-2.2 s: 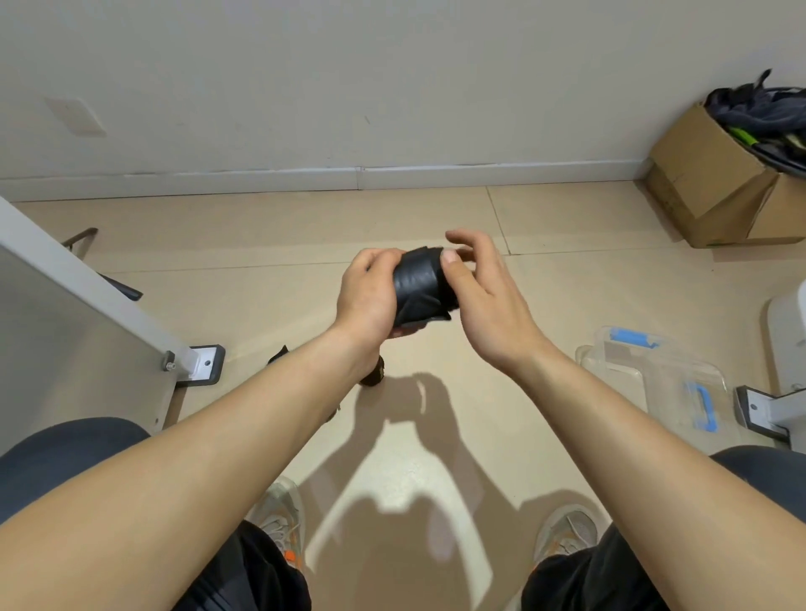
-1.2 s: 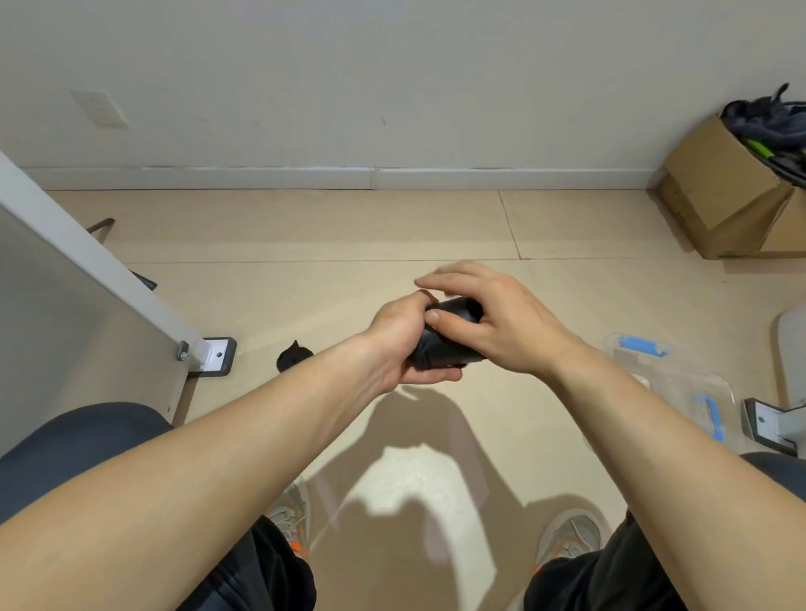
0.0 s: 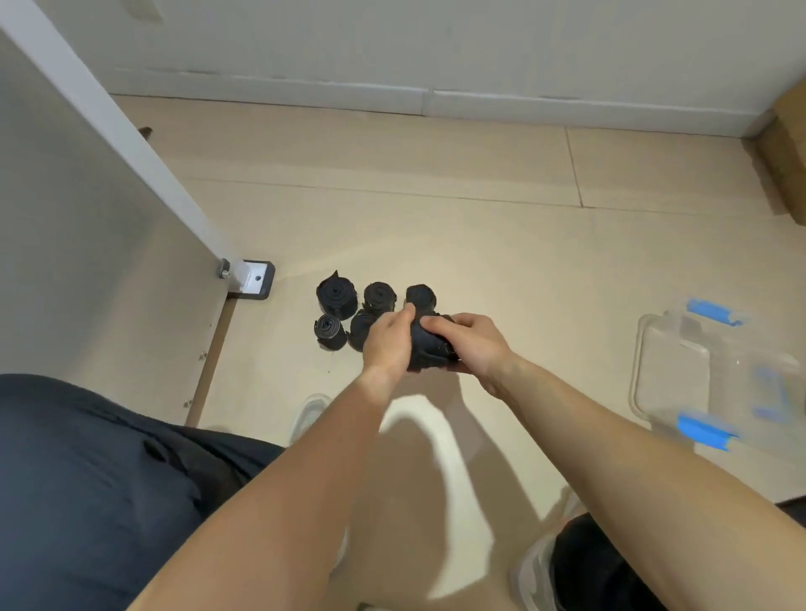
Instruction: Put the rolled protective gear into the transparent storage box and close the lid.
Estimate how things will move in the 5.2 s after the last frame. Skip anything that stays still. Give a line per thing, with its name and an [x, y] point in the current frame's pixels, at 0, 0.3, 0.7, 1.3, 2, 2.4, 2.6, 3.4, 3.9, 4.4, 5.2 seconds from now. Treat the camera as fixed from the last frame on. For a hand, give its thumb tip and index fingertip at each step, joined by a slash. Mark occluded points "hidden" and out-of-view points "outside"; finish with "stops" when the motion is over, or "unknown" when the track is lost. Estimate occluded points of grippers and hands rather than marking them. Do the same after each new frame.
black rolled wrap: [431, 343] [421, 344] [426, 348] [496, 330] [755, 354] [702, 345] [646, 328] [573, 292] stops
black rolled wrap: [421, 299] [421, 299] [423, 296] [466, 298] [731, 337] [672, 323] [645, 316] [552, 292] [545, 289] stops
black rolled wrap with yellow lettering: [379, 299] [379, 299] [379, 299] [379, 299] [379, 299] [379, 299] [379, 299] [379, 299] [379, 299] [372, 295] [615, 296]
black rolled wrap: [361, 330] [361, 330] [361, 330] [361, 330] [361, 330] [361, 330] [361, 330] [361, 330] [373, 328] [375, 332] [570, 299]
clear storage box with blue latches: [718, 375] [718, 375] [718, 375] [718, 375] [718, 375] [718, 375] [653, 348] [573, 318] stops
left hand: [408, 305]/[421, 323] [380, 341]/[373, 330] [404, 311]/[425, 283] [458, 308]/[466, 281] [727, 345]/[744, 317] [665, 338]/[676, 333] [615, 319]/[625, 316] [542, 298]/[545, 296] [383, 333]/[364, 313] [373, 333]/[358, 321] [579, 311]/[567, 278]
right hand: [421, 322]/[431, 336] [409, 344]/[429, 335] [417, 345]/[437, 337] [489, 322]/[507, 315] [750, 349]/[794, 340] [703, 349]/[727, 332] [653, 327]/[674, 319] [587, 306]/[584, 299] [412, 313]/[401, 290] [366, 300]/[377, 287] [607, 297]/[616, 281]

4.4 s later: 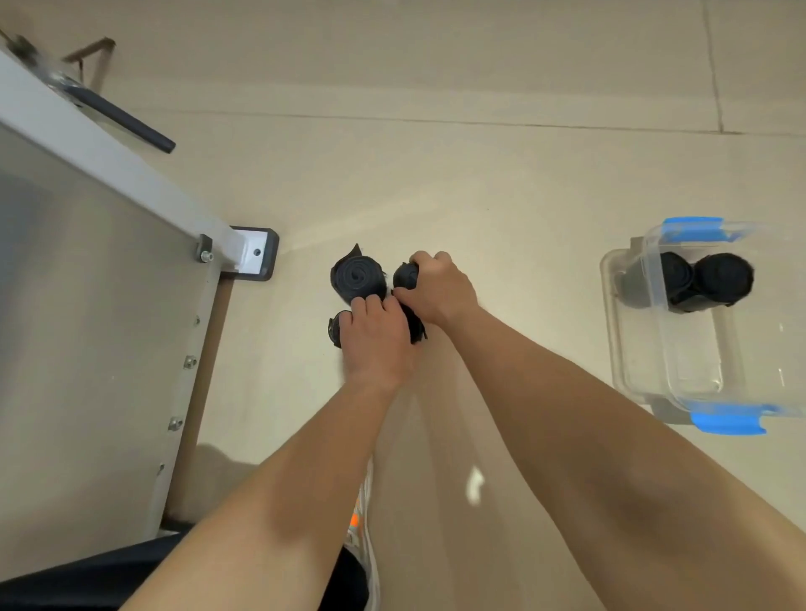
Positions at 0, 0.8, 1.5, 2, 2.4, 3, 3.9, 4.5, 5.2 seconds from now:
black rolled wrap with yellow lettering: [407, 276] outside [713, 313] [736, 320] stops
black rolled wrap: [411, 325] [731, 306] [703, 317] [687, 324] stops
large black rolled wrap: [358, 277] [358, 277] [358, 277] [358, 277] [356, 281] [388, 280] [771, 362] [751, 362] [746, 361]
small black rolled wrap: [336, 330] [336, 330] [336, 330] [336, 330] [354, 328] [376, 310] [709, 368] [680, 374] [683, 376]
left hand: [409, 333]/[389, 316] [770, 340]/[748, 276] [665, 345]/[682, 337] [531, 317]/[515, 277] [366, 346]/[323, 314] [382, 326]/[364, 303] [728, 378]/[730, 342] [713, 366]/[708, 338] [738, 326]/[753, 293]
right hand: [398, 288]/[414, 266] outside [735, 332]/[740, 317] [580, 308]/[579, 284] [385, 310]/[369, 259] [389, 312]/[386, 266] [793, 377]/[800, 337] [780, 380]/[778, 337] [793, 367]/outside

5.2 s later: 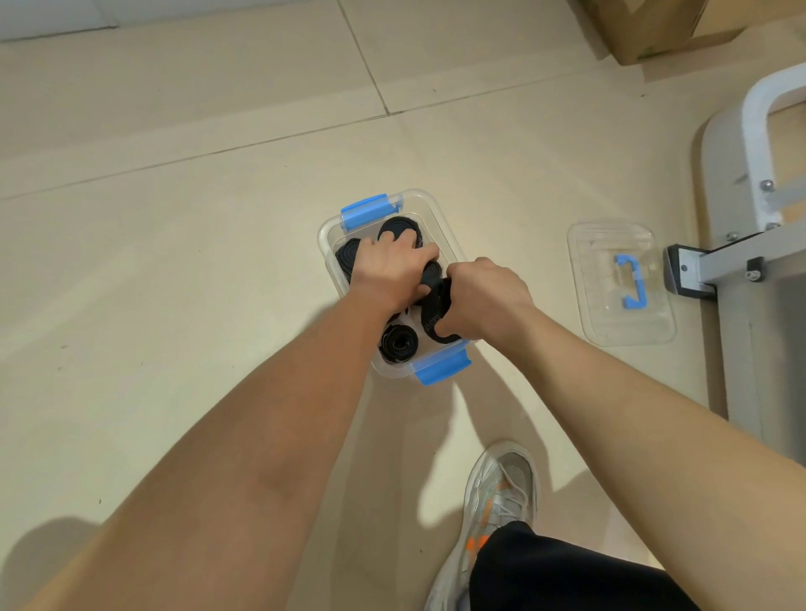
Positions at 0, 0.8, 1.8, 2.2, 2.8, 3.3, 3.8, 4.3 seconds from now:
clear storage box with blue latches: [401, 286] [401, 286] [401, 286] [401, 286] [401, 286] [400, 296] [369, 312] [355, 307]
clear lid with blue handle: [622, 282] [622, 282] [629, 271] [568, 169] [400, 274] [400, 289] [369, 305] [355, 300]
left hand: [426, 284]/[427, 253] [415, 297]/[425, 283] [563, 298]/[573, 290] [459, 211]/[462, 230] [354, 266]/[333, 264] [355, 294]/[339, 309] [271, 283]/[231, 291] [275, 323]/[253, 316]
right hand: [449, 310]/[457, 293] [447, 312]/[450, 305] [598, 311]/[597, 302] [677, 199]/[662, 203] [472, 280]/[479, 294] [472, 292]/[484, 313] [432, 319]/[447, 338] [431, 305]/[437, 314]

